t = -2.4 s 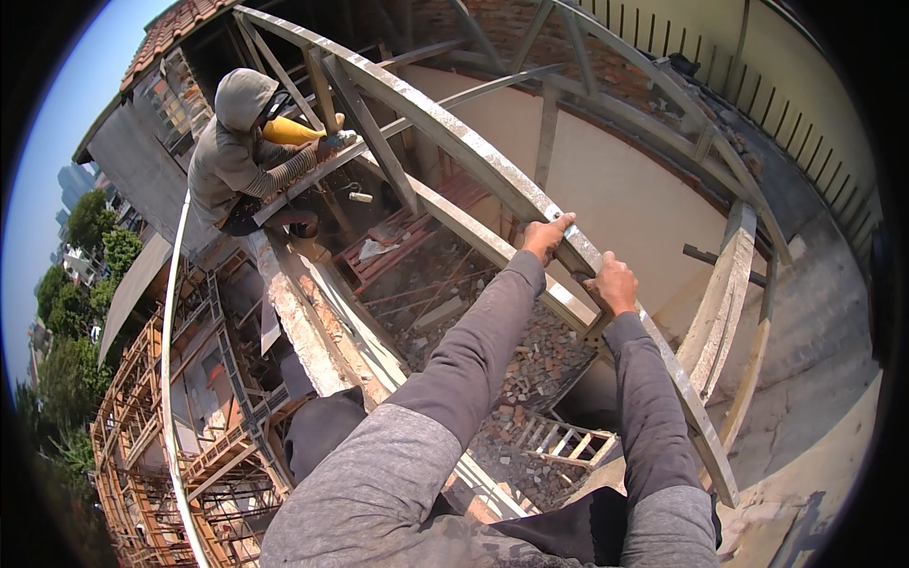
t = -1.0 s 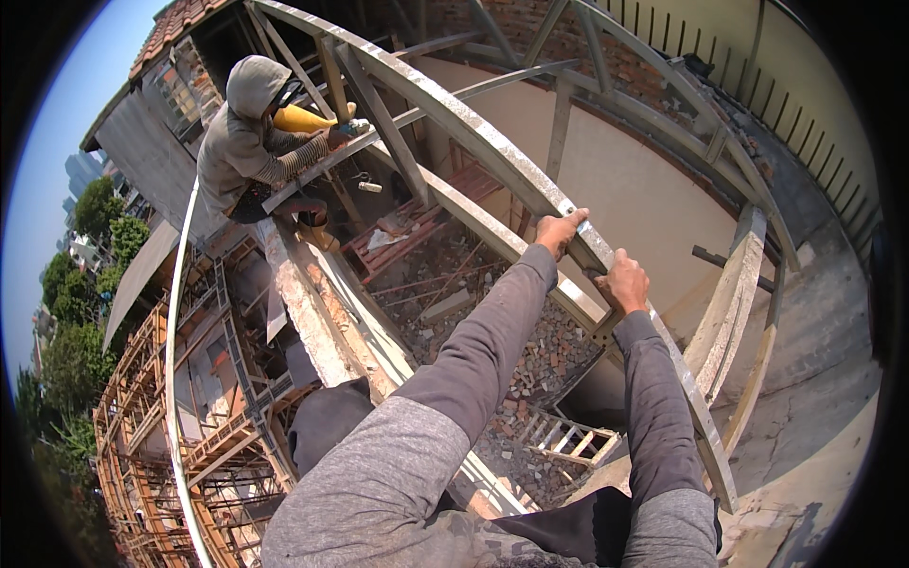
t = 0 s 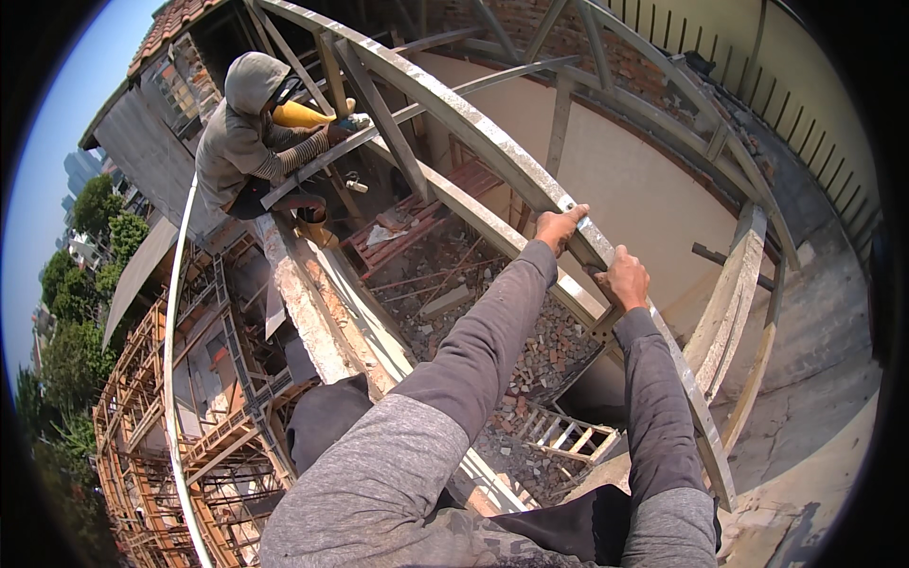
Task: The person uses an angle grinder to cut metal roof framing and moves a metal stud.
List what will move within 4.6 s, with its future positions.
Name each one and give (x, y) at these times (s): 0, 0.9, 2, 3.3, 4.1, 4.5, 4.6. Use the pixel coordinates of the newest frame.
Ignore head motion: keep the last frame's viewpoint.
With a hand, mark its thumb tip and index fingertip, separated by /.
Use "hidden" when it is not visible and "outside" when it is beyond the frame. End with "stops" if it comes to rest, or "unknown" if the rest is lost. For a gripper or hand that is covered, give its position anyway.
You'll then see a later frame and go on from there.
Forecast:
grey metal roof truss: (513, 159) (514, 160) (515, 160) (529, 165) (557, 180) (541, 173) (542, 173)
left hand: (585, 206)/(573, 219) (588, 206)/(577, 221) (589, 208)/(574, 222) (592, 203)/(563, 211) (602, 208)/(563, 224) (594, 213)/(558, 228) (597, 221)/(559, 236)

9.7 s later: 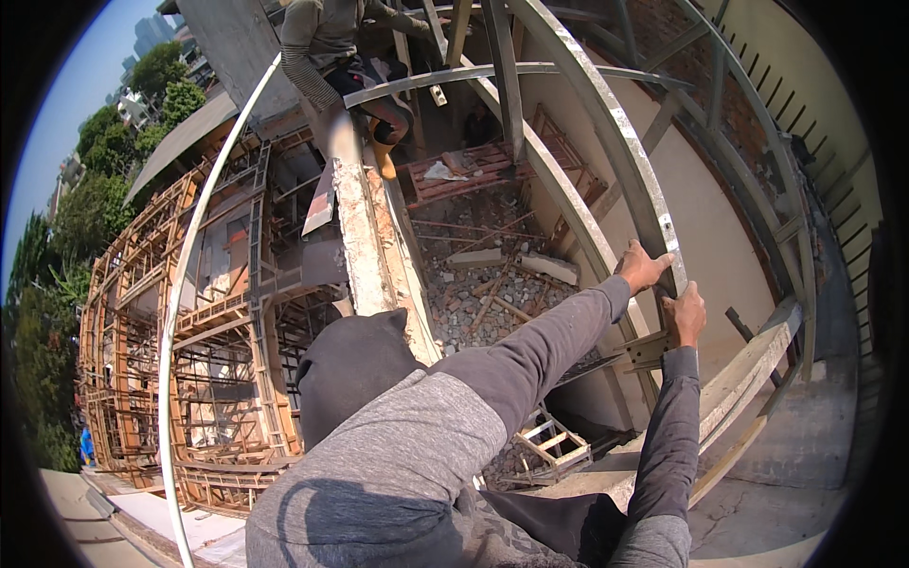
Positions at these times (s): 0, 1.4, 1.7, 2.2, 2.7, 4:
left hand: (671, 257)/(633, 250) (642, 555)/(669, 536) (610, 519)/(630, 502) (518, 437)/(515, 422) (513, 441)/(502, 419) (492, 406)/(510, 399)

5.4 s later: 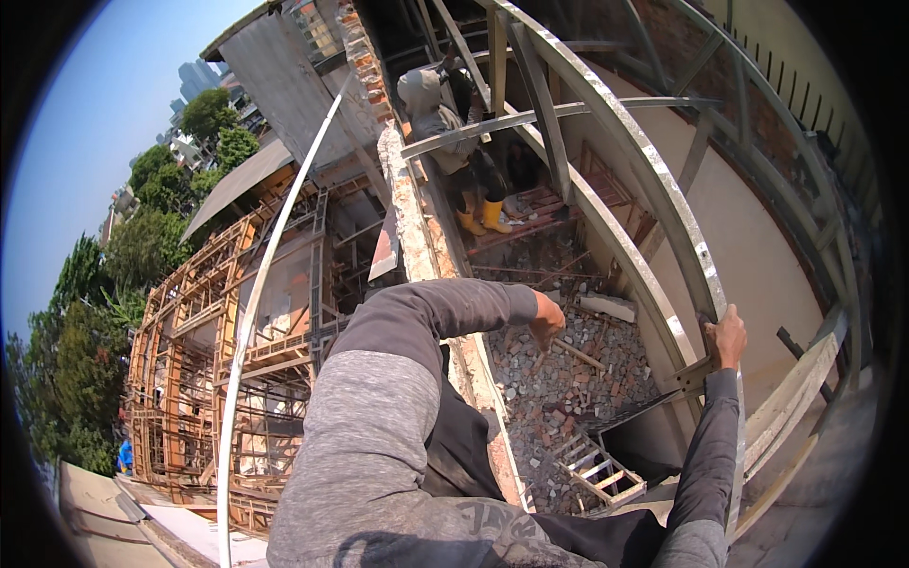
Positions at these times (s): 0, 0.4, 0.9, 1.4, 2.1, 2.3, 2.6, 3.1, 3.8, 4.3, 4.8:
grey metal roof truss: (660, 182) (656, 180) (661, 183) (663, 182) (664, 196) (669, 199) (667, 198) (668, 199) (684, 277) (711, 311) (720, 317)
left hand: (543, 357)/(549, 331) (541, 351)/(547, 325) (541, 348)/(543, 323) (537, 350)/(544, 326) (610, 465)/(723, 441) (606, 459)/(668, 471) (609, 411)/(634, 400) (661, 305)/(670, 307) (697, 276)/(691, 278) (667, 248)/(672, 265) (679, 242)/(679, 258)
right hand: (705, 317)/(727, 317) (703, 317)/(726, 314) (705, 320)/(726, 315) (699, 316)/(725, 316) (697, 322)/(717, 319) (698, 320)/(717, 318) (700, 318)/(720, 314) (698, 322)/(729, 324) (747, 445)/(760, 417) (708, 535)/(728, 518) (710, 537)/(725, 519)

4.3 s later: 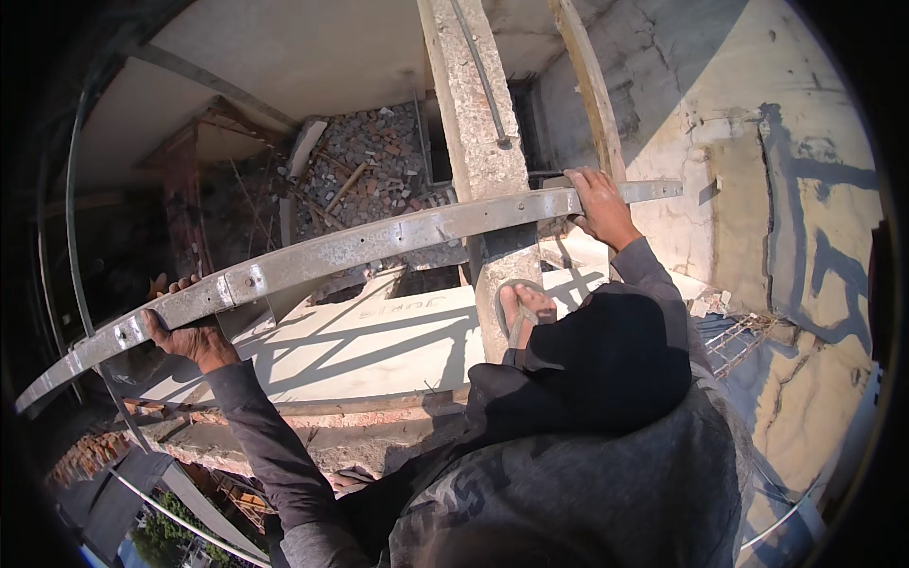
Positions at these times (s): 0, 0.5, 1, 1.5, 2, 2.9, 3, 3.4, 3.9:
grey metal roof truss: (185, 305) (190, 284) (144, 307) (107, 327) (102, 349) (101, 347) (100, 345) (103, 350) (105, 341)
left hand: (145, 316)/(165, 287) (135, 299)/(159, 268) (164, 285)/(174, 271) (156, 279)/(190, 261) (179, 320)/(138, 330) (176, 307)/(152, 275) (176, 307)/(152, 275) (179, 307)/(150, 278) (176, 298)/(151, 270)
right hand: (578, 209)/(571, 175) (585, 201)/(570, 172) (549, 170)/(525, 118) (233, 299)/(201, 247) (227, 280)/(209, 255) (219, 290)/(204, 253) (218, 291)/(203, 254) (214, 297)/(201, 257) (222, 284)/(197, 253)

